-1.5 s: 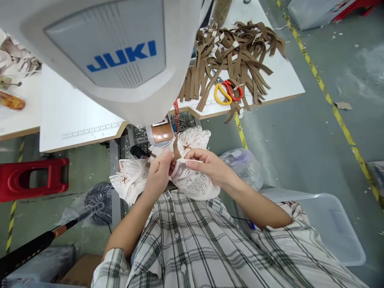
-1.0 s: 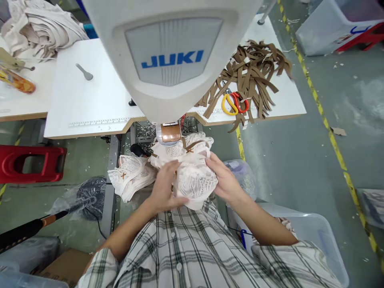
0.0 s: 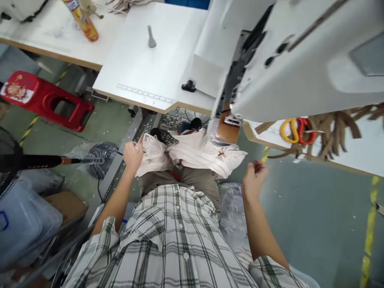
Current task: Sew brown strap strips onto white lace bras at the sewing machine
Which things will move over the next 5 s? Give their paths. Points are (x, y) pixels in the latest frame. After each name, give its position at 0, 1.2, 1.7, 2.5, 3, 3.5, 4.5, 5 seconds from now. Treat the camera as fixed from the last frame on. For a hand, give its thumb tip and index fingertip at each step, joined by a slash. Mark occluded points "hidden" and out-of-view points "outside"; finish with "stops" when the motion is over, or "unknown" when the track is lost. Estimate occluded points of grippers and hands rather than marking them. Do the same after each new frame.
white lace bra: (152, 155) (242, 183) (238, 181) (266, 193) (247, 190) (244, 152) (233, 155) (235, 153)
brown strap strip: hidden hidden (337, 48) (294, 178) (268, 152) (244, 127) hidden hidden
left hand: (147, 148)/(146, 146) (244, 159)/(232, 167) (241, 162)/(226, 170) (281, 191)/(258, 184) (273, 167)/(266, 182) (230, 132)/(230, 124) (237, 127)/(240, 126) (237, 126)/(236, 126)

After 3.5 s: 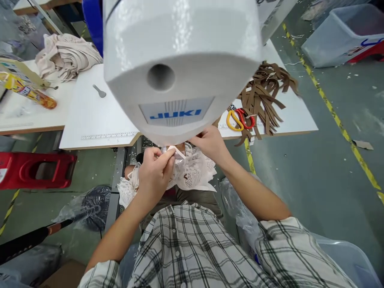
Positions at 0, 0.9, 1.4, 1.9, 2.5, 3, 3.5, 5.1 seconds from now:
white lace bra: (189, 170) (180, 176) (181, 174) (184, 173) (185, 171) (185, 171) (183, 171) (180, 170)
left hand: (171, 158)/(172, 149) (173, 152)/(179, 149) (173, 152)/(177, 149) (173, 154)/(177, 150) (168, 156)/(173, 153) (164, 156)/(170, 152) (162, 156)/(165, 151) (167, 153)/(172, 151)

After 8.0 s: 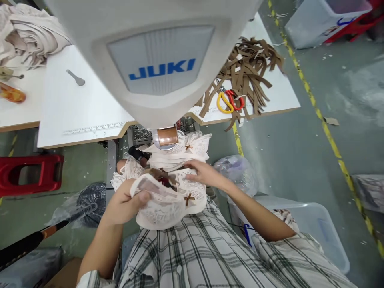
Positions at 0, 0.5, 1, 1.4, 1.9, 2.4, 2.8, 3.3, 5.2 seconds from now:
white lace bra: (170, 200) (179, 185) (185, 184) (180, 186) (180, 194) (176, 187) (187, 183) (173, 170) (176, 162)
brown strap strip: hidden hidden (208, 64) (215, 87) (193, 153) (193, 147) (187, 156) (183, 127) hidden
left hand: (148, 194)/(153, 202) (171, 167)/(171, 165) (181, 161)/(174, 173) (172, 162)/(166, 174) (186, 175)/(181, 182) (177, 167)/(167, 181) (184, 174)/(183, 177) (164, 150)/(170, 141) (165, 140)/(170, 134)
right hand: (184, 176)/(184, 165) (180, 182)/(176, 184) (198, 67)/(203, 68) (218, 71)/(217, 90) (206, 131)/(202, 147) (194, 153)/(190, 153) (183, 162)/(178, 162) (177, 117)/(179, 117) unknown

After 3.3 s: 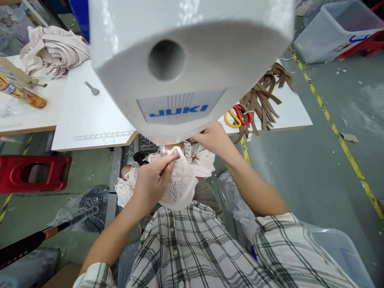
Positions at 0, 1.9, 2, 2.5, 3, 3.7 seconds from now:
white lace bra: (179, 184) (182, 176) (183, 177) (185, 176) (184, 174) (185, 169)
left hand: (172, 164)/(177, 155) (173, 154)/(178, 148) (173, 154)/(178, 148) (172, 156)/(176, 151) (168, 156)/(173, 151) (163, 157)/(167, 152)

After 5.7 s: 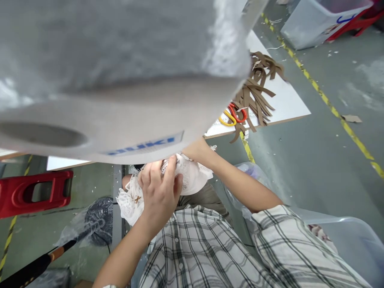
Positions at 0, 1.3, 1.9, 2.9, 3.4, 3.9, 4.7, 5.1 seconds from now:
white lace bra: (186, 176) (176, 177) (186, 183) (217, 212) (210, 198) (200, 195) (240, 195) (184, 170)
brown strap strip: hidden hidden (178, 144) (197, 172) (194, 205) (190, 206) hidden hidden
left hand: (179, 175)/(174, 157) (157, 168)/(151, 160) (159, 176)/(157, 171) (197, 180)/(197, 190) (190, 228)/(182, 236) (178, 210)/(183, 223) (152, 188)/(156, 182) (160, 184)/(162, 172)
right hand: (169, 135)/(168, 136) (175, 165)/(180, 154) (180, 164)/(181, 156) (210, 206)/(205, 204) (219, 193)/(226, 204) (207, 206)/(206, 206) unknown

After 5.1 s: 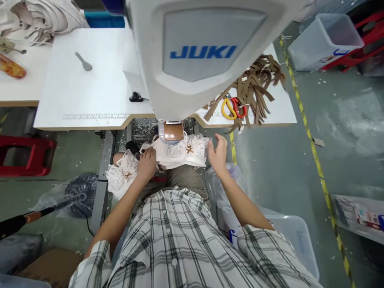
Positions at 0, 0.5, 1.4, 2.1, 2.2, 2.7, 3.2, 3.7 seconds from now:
white lace bra: (179, 152) (166, 156) (202, 141) stops
white lace bra: (122, 175) (117, 178) (234, 169) (235, 170) (248, 172) (210, 183) (219, 172) (199, 125)
brown strap strip: hidden hidden (228, 87) (244, 66) (253, 74) (215, 140) (217, 129) (183, 125)
left hand: (154, 161)/(157, 151) (113, 186)/(114, 193) (191, 155)/(187, 165) (184, 160)/(186, 157) (183, 159)/(186, 148) (202, 173)/(196, 171) (208, 153)/(213, 166) (169, 134)/(171, 128)
right hand: (207, 140)/(210, 134) (164, 152)/(169, 145) (234, 74)/(233, 82) (269, 33)/(256, 39) (281, 38)/(272, 48) (207, 125)/(201, 140) (229, 120)/(204, 135) (188, 115)/(188, 120)

